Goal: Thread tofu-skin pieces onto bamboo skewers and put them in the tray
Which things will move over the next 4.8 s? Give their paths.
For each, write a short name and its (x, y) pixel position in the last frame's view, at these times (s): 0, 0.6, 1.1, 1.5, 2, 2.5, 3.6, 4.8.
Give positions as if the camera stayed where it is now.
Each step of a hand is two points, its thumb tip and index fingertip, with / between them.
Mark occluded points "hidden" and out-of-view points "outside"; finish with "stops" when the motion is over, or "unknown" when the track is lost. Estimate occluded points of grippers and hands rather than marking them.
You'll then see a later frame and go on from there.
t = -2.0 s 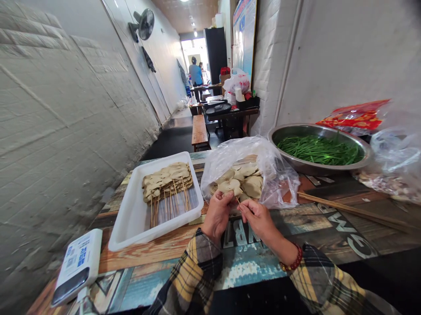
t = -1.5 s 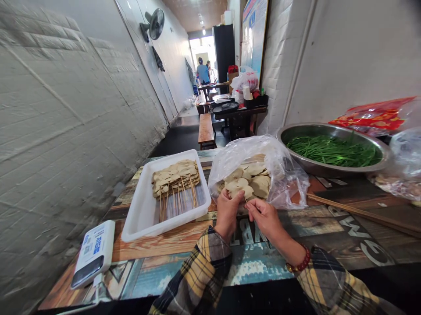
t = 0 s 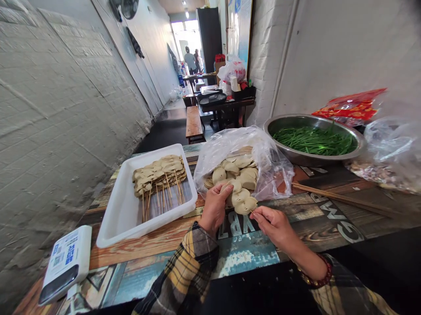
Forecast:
bamboo skewer with tofu-skin slices: (244, 204) (243, 200) (249, 189) (261, 172) (257, 177) (257, 175) (257, 216) (250, 273)
oval tofu-skin slice: (234, 187) (235, 184) (239, 183) (253, 170) (250, 172) (251, 170) (247, 206) (241, 255)
oval tofu-skin slice: hidden hidden hidden hidden (237, 191) (235, 180) (226, 205) (231, 233)
left hand: (236, 186)/(235, 188) (235, 183)/(235, 182) (238, 187)/(236, 183) (221, 181)/(220, 179) (238, 197)/(238, 190) (245, 195)/(248, 192) (228, 201)/(230, 202) (231, 236)/(228, 230)
right hand: (254, 214)/(251, 222) (252, 209)/(249, 217) (259, 197)/(254, 204) (272, 180)/(267, 186) (267, 185)/(262, 192) (267, 184)/(261, 191) (274, 234)/(269, 241) (269, 314)/outside

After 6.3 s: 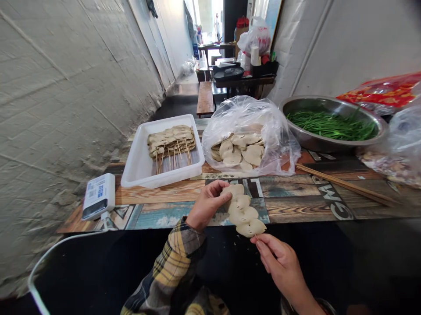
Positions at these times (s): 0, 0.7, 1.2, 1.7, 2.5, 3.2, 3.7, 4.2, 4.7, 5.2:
bamboo skewer with tofu-skin slices: (244, 215) (247, 219) (248, 218) (247, 218) (247, 219) (246, 217) (244, 209) (243, 204) (243, 203) (243, 195)
oval tofu-skin slice: (239, 204) (242, 206) (243, 206) (242, 206) (243, 206) (240, 205) (238, 197) (238, 192) (238, 191) (238, 185)
oval tofu-skin slice: (234, 192) (238, 196) (240, 196) (239, 195) (239, 196) (238, 192) (236, 186) (235, 182) (235, 182) (236, 175)
left hand: (236, 194)/(231, 190) (236, 193)/(233, 195) (238, 195)/(234, 197) (236, 194)/(234, 196) (236, 193)/(233, 197) (234, 194)/(233, 198) (232, 186)/(232, 187) (235, 182)/(229, 185) (237, 182)/(230, 187) (228, 175)/(233, 173)
right hand: (257, 242)/(250, 244) (262, 247)/(255, 243) (261, 247)/(254, 244) (260, 248)/(253, 246) (261, 247)/(254, 243) (259, 245)/(253, 247) (258, 236)/(250, 238) (259, 231)/(252, 234) (258, 230)/(250, 234) (255, 221)/(249, 226)

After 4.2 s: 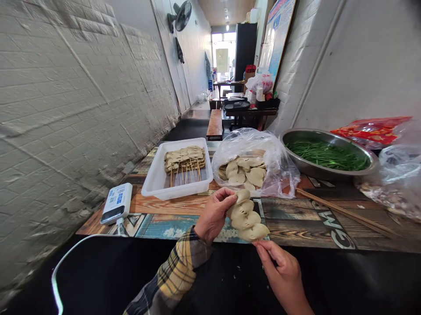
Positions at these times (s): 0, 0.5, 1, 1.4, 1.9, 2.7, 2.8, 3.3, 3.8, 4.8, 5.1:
bamboo skewer with tofu-skin slices: (246, 218) (246, 216) (246, 210) (247, 200) (246, 194) (248, 200) (247, 201) (248, 200) (246, 202) stops
oval tofu-skin slice: (242, 208) (242, 206) (243, 201) (244, 192) (242, 187) (244, 190) (243, 190) (243, 191) (243, 193) stops
oval tofu-skin slice: (240, 197) (240, 196) (242, 191) (241, 183) (240, 178) (241, 180) stops
left hand: (240, 196)/(235, 199) (242, 196)/(236, 201) (235, 190)/(239, 189) (245, 205)/(251, 201) (251, 197)/(251, 194) (244, 191)/(248, 191) (247, 188)/(247, 188) (252, 192)/(249, 191) (244, 185)/(241, 183) (239, 181)/(236, 180) (237, 181)/(234, 179)
right hand: (260, 247)/(254, 250) (259, 245)/(252, 249) (257, 235)/(251, 242) (253, 225)/(247, 230) (252, 223)/(246, 228) (252, 223)/(246, 231) (251, 225)/(244, 233) (251, 224)/(247, 234) (251, 226)/(243, 232) (251, 228)/(242, 224) (251, 228)/(241, 224)

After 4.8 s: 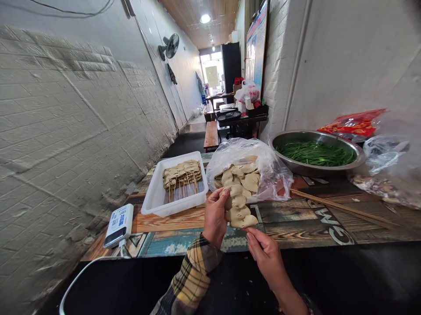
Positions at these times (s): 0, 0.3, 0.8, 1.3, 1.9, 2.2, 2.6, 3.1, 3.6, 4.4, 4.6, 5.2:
bamboo skewer with tofu-skin slices: (239, 210) (239, 210) (240, 211) (239, 210) (240, 212) (238, 210) (239, 207) (243, 201) (245, 199) (250, 198) (253, 196) (244, 196)
oval tofu-skin slice: (237, 202) (236, 202) (236, 204) (237, 202) (238, 202) (236, 202) (237, 200) (239, 194) (240, 193) (245, 191) (248, 189) (240, 190)
oval tofu-skin slice: (234, 191) (233, 191) (233, 190) (234, 190) (234, 191) (233, 190) (234, 190) (236, 186) (237, 185) (242, 183) (246, 181) (236, 182)
left hand: (231, 190)/(229, 189) (229, 190)/(227, 189) (229, 189)/(227, 188) (231, 191)/(231, 190) (231, 190)/(232, 191) (231, 189)/(229, 192) (233, 187)/(231, 190) (242, 202)/(244, 198) (244, 199)/(242, 195) (242, 197)/(244, 196) (249, 206)/(251, 202) (250, 206)/(247, 201)
right hand: (247, 235)/(240, 232) (248, 236)/(240, 232) (248, 236)/(240, 233) (248, 233)/(239, 234) (248, 232)/(240, 235) (247, 234)/(241, 235) (247, 231)/(241, 233) (250, 226)/(243, 230) (252, 224)/(245, 228) (257, 220)/(250, 224) (258, 218)/(251, 222) (252, 223)/(247, 230)

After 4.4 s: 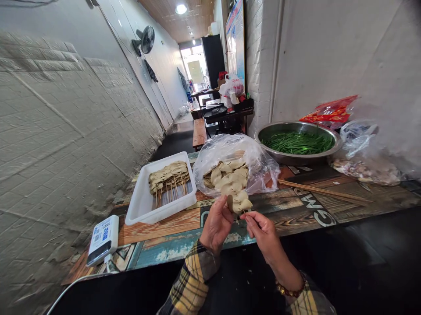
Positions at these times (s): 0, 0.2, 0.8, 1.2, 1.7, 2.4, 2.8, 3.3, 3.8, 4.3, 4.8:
bamboo skewer with tofu-skin slices: (237, 195) (239, 193) (232, 194) (233, 194) (190, 181) (165, 179) (164, 179) (156, 183) (154, 183) (155, 179) (155, 179)
oval tofu-skin slice: (233, 188) (236, 186) (228, 188) (227, 188) (176, 176) hidden hidden hidden hidden hidden hidden
oval tofu-skin slice: (230, 180) (233, 179) (224, 181) (223, 181) (169, 169) hidden hidden hidden hidden hidden hidden
left hand: (229, 195)/(232, 194) (237, 204)/(239, 199) (238, 203)/(235, 199) (229, 204)/(229, 201) (213, 220)/(214, 219) (211, 226)/(213, 227) (212, 226)/(213, 227) (210, 223)/(214, 225) (207, 225)/(211, 221) (210, 222)/(213, 222) (206, 214)/(209, 216)
right hand: (246, 216)/(240, 220) (246, 214)/(241, 219) (241, 220)/(238, 227) (243, 222)/(239, 225) (195, 201)/(198, 204) (172, 183)/(173, 190) (174, 187)/(176, 192) (159, 192)/(161, 199) (160, 199)/(160, 207) (169, 190)/(172, 195) (237, 209)/(234, 211)

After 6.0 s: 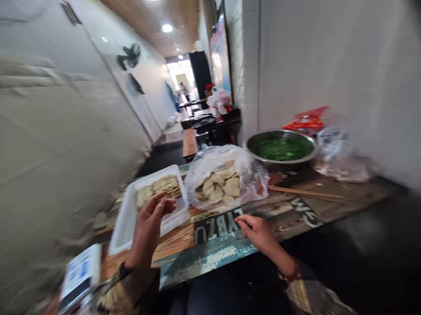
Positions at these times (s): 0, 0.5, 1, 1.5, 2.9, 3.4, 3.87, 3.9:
bunch of bamboo skewers: (306, 193) (306, 193) (310, 200) (278, 216) (285, 207) (311, 204) stops
bare bamboo skewer: hidden hidden hidden hidden (241, 228) (216, 215) (252, 197) (251, 195)
left hand: (170, 199)/(170, 193) (238, 213)/(238, 211) (237, 219)/(238, 217) (232, 221)/(233, 219) (223, 235)/(228, 240) (201, 235)/(200, 244) (235, 228)/(237, 234) (236, 228)/(237, 233)
right hand: (241, 222)/(236, 224) (282, 188)/(278, 186) (285, 189)/(282, 184) (248, 217)/(255, 221) (250, 224)/(258, 224) (285, 192)/(280, 190) (251, 182)/(247, 181) (250, 182)/(246, 180)

